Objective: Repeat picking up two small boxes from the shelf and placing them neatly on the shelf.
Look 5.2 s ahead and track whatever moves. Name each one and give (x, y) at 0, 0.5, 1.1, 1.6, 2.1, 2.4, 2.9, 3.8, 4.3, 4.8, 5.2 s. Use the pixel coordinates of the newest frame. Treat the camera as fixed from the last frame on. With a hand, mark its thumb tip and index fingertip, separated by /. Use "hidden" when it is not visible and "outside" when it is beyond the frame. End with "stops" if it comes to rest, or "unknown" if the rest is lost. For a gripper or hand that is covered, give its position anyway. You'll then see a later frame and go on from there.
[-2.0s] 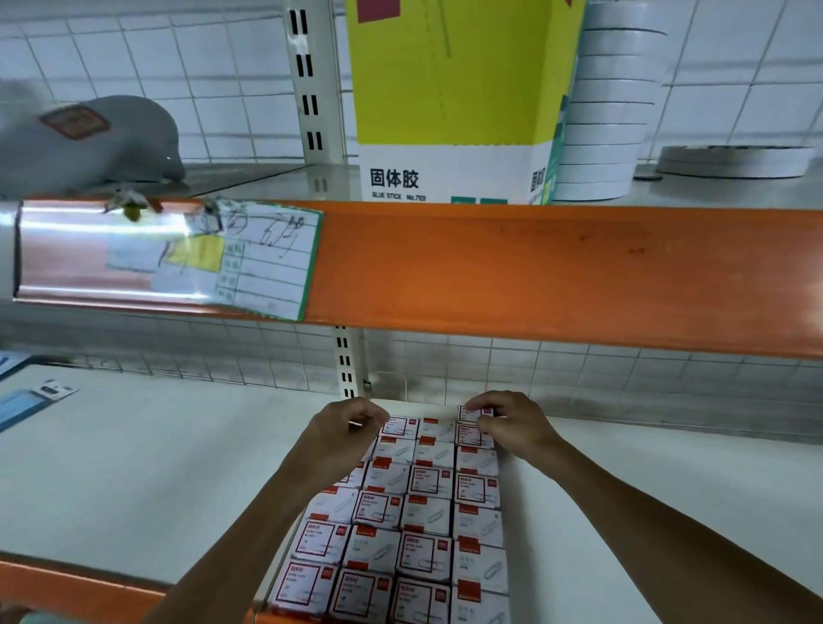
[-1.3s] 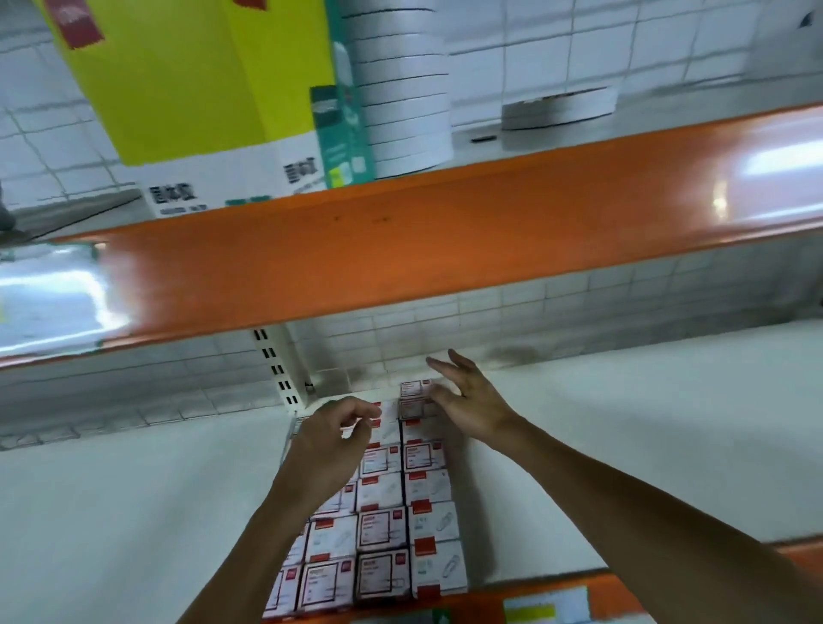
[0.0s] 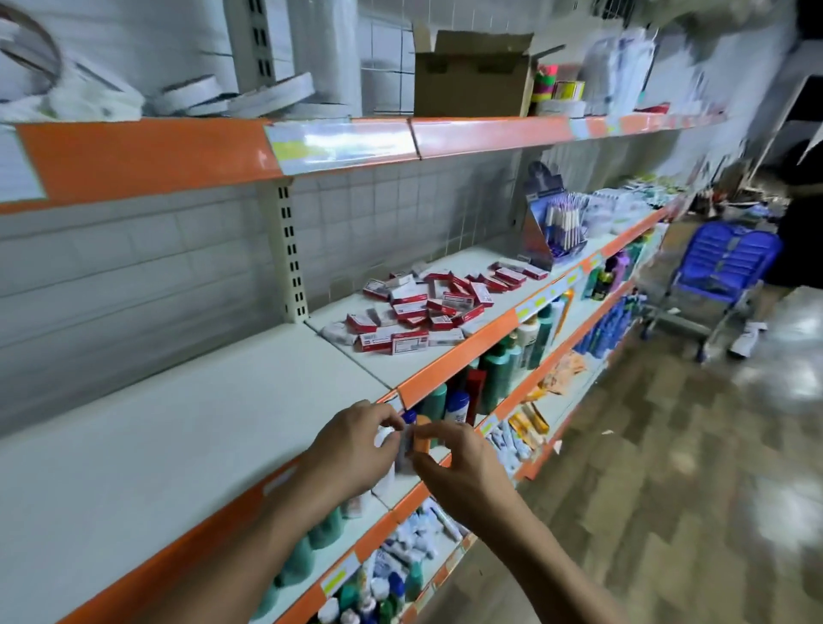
small red and white staple box: (409, 342) (409, 342) (409, 342) (406, 340) (405, 353) (403, 355) (397, 362) (362, 366) (282, 431) (124, 551) outside
small white-faced staple box: (446, 337) (446, 337) (446, 337) (446, 337) (446, 323) (448, 304) (451, 311) (416, 324) (354, 365) (244, 422) (87, 506)
left hand: (396, 430)/(405, 423) (429, 344)/(434, 339) (426, 339)/(421, 319) (424, 332)/(415, 324) (425, 351)/(411, 327) (421, 356)/(407, 330) (410, 363)/(398, 336) (375, 364)/(368, 345) (305, 433)/(287, 407) (149, 557)/(125, 521) outside
right hand: (423, 458)/(420, 450) (456, 380)/(449, 366) (463, 325)/(453, 309) (454, 350)/(447, 326) (443, 324)/(435, 304) (449, 298)/(439, 299) (448, 317)/(438, 299) (414, 332)/(403, 315) (347, 366)/(338, 354) (235, 426)/(221, 420) (68, 511)/(51, 506)

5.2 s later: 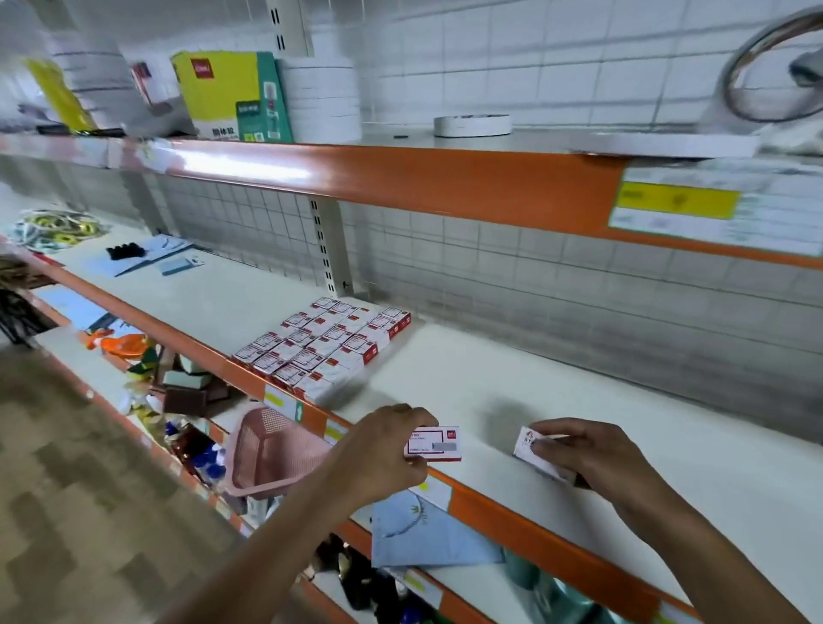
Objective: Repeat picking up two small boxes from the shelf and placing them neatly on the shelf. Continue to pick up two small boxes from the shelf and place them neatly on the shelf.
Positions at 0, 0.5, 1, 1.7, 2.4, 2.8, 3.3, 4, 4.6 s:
small red and white staple box: (432, 444) (386, 413) (361, 410) (348, 406) stops
small white-faced staple box: (544, 454) (449, 400) (408, 382) (358, 367) (326, 367) (323, 368) hidden hidden hidden
left hand: (422, 454)/(439, 421) (378, 417)/(394, 392) (347, 408)/(372, 387) (339, 399)/(363, 386) (326, 359)/(335, 355) (335, 354)/(345, 355) (410, 393)/(425, 392) outside outside
right hand: (534, 446)/(530, 433) (450, 400)/(447, 390) (413, 386)/(410, 377) (369, 375)/(378, 374) (352, 371)/(356, 369) (360, 374)/(358, 367) (432, 416)/(440, 403) outside outside

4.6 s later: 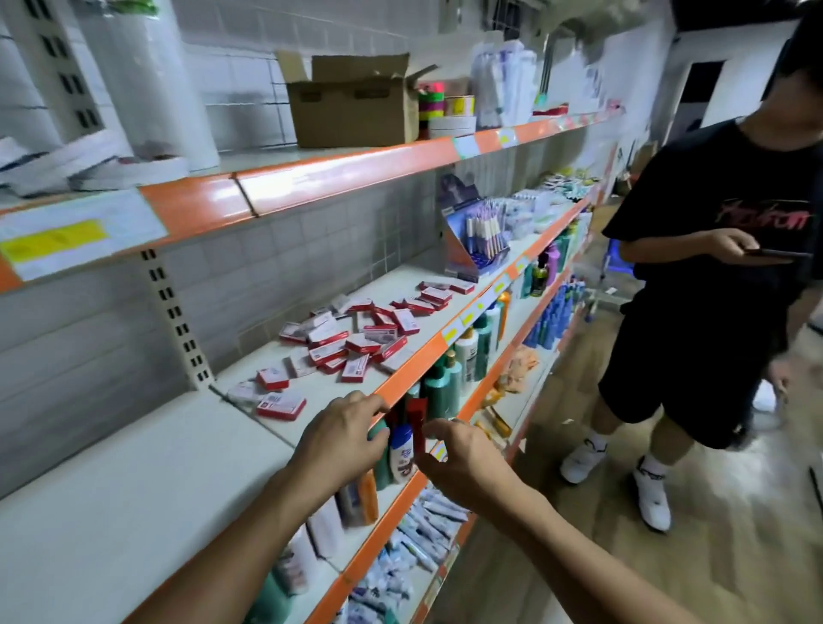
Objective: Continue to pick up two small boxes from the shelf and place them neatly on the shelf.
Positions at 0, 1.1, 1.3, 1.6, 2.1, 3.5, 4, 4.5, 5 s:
small red and white staple box: (379, 332) (385, 330) (381, 333) (383, 334) (383, 336) (206, 554) outside outside hidden
small red and white staple box: (405, 320) (405, 320) (407, 318) (403, 317) (402, 316) (247, 455) outside outside outside
left hand: (387, 423)/(389, 403) (379, 329)/(382, 313) (375, 329)/(380, 316) (392, 331)/(382, 320) (387, 329)/(383, 319) (260, 527)/(208, 532) outside unknown
right hand: (418, 454)/(418, 442) (409, 313)/(415, 316) (407, 312)/(415, 312) (400, 320)/(410, 307) (406, 321)/(403, 312) (267, 453)/(234, 447) outside outside outside

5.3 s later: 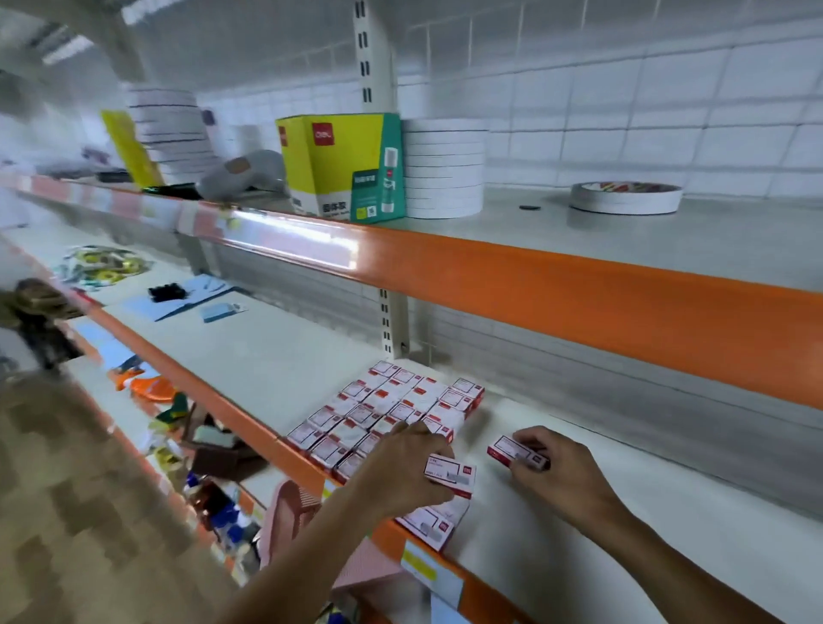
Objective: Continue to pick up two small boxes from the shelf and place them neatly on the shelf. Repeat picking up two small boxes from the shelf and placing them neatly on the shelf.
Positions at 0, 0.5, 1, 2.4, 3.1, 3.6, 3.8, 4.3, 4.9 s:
small red and white staple box: (450, 475) (467, 468) (464, 472) (453, 472) (453, 472) (453, 472) (453, 472) hidden hidden
small red and white staple box: (517, 453) (523, 447) (513, 435) (459, 446) (467, 452) (467, 452) (467, 452) hidden hidden
left hand: (454, 489)/(453, 451) (472, 480)/(479, 445) (481, 453)/(488, 456) (433, 413)/(443, 418) (462, 465)/(476, 445) (539, 491)/(557, 474) (680, 573)/(698, 555) unknown
right hand: (516, 469)/(510, 445) (525, 464)/(523, 443) (515, 452)/(515, 430) (475, 452)/(465, 432) (501, 478)/(499, 440) (608, 535)/(605, 494) outside/(752, 595) unknown

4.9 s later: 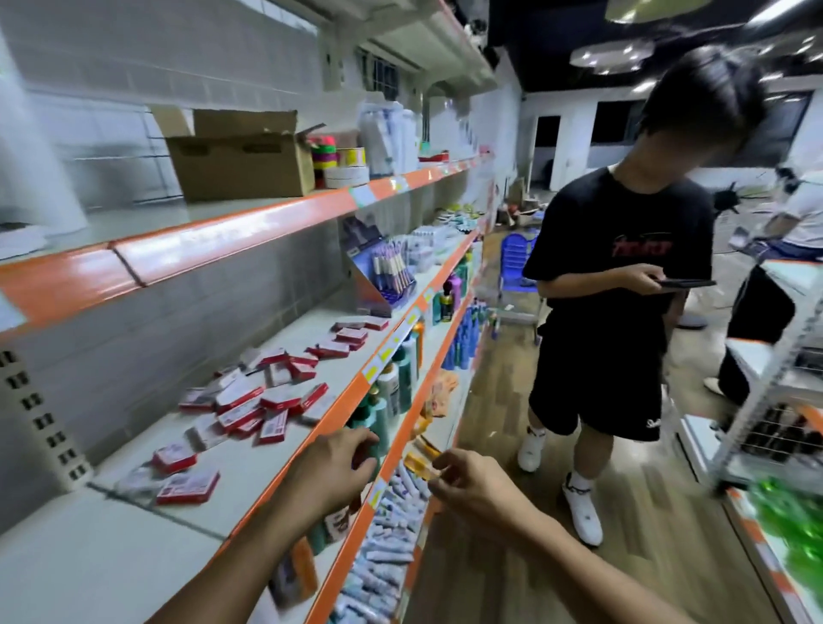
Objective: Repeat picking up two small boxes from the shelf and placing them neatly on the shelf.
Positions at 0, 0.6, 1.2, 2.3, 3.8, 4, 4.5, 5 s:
small white-faced staple box: (351, 323) (351, 323) (351, 323) (342, 310) (266, 386) (262, 429) outside outside
small red and white staple box: (375, 323) (375, 323) (375, 323) (367, 309) (284, 352) (276, 375) (233, 535) outside
left hand: (377, 456)/(381, 434) (378, 344)/(380, 337) (364, 315)/(349, 313) (358, 314)/(328, 299) (295, 377)/(246, 378) (291, 409)/(235, 423) (285, 574)/outside outside
right hand: (429, 478)/(434, 471) (417, 354)/(419, 351) (393, 321)/(392, 317) (371, 308)/(375, 310) (296, 356)/(277, 349) (291, 381)/(270, 373) (245, 524)/(227, 529) outside

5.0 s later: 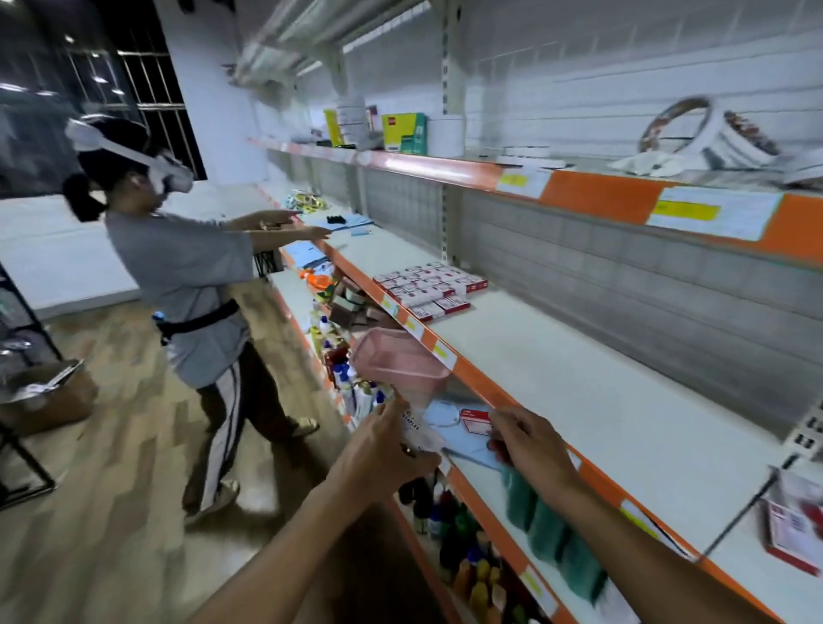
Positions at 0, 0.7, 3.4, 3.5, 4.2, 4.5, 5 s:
small white-faced staple box: (419, 431) (400, 322) (464, 288) (464, 288) (464, 288) (464, 288) hidden
small red and white staple box: (477, 422) (443, 324) hidden (481, 291) (475, 286) (475, 287) hidden
left hand: (438, 455)/(420, 404) (420, 328)/(401, 312) (452, 271)/(457, 275) (446, 269)/(451, 275) (446, 271)/(450, 277) (447, 272)/(451, 277) (470, 280)/(477, 282)
right hand: (495, 414)/(486, 432) (450, 306)/(442, 329) unknown

